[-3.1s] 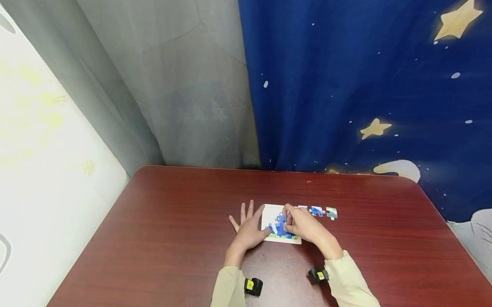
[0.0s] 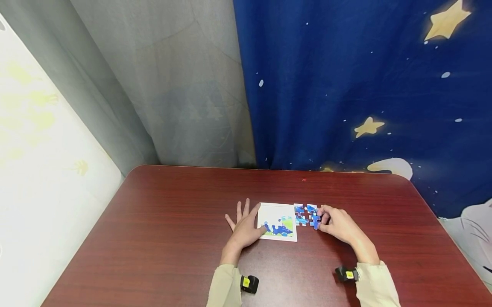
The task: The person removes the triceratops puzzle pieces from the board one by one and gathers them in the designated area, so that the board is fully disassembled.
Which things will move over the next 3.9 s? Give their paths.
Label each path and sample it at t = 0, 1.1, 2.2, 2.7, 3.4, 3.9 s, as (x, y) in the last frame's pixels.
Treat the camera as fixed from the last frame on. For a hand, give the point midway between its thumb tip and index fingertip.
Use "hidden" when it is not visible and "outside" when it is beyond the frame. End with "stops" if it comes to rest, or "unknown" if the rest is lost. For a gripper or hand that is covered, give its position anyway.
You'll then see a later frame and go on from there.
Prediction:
right hand: (315, 222) (311, 221) (285, 223) stops

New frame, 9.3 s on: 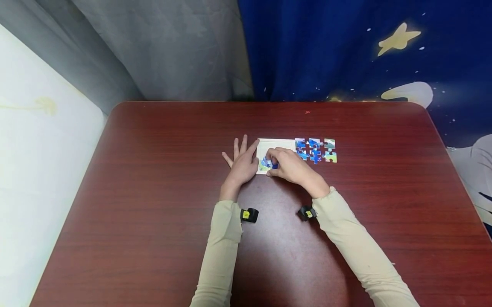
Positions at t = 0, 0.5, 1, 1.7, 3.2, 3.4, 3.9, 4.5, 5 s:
green and blue corner puzzle piece: (266, 164) (265, 165) (266, 164) (302, 159) (302, 168) stops
right hand: (262, 168) (263, 167) (265, 165) (301, 162) (300, 170) (296, 168) (277, 168) stops

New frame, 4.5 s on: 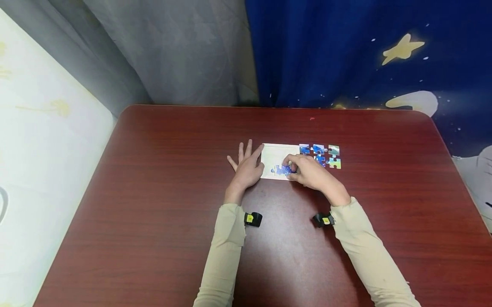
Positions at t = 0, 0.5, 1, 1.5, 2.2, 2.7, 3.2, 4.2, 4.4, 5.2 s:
blue edge puzzle piece with dinosaur legs: (281, 170) (280, 171) (280, 170) (317, 164) (323, 175) (323, 175) hidden hidden hidden (323, 176)
right hand: (281, 172) (281, 172) (282, 169) (319, 165) (326, 176) (325, 175) (297, 173) (290, 173) (289, 174) unknown

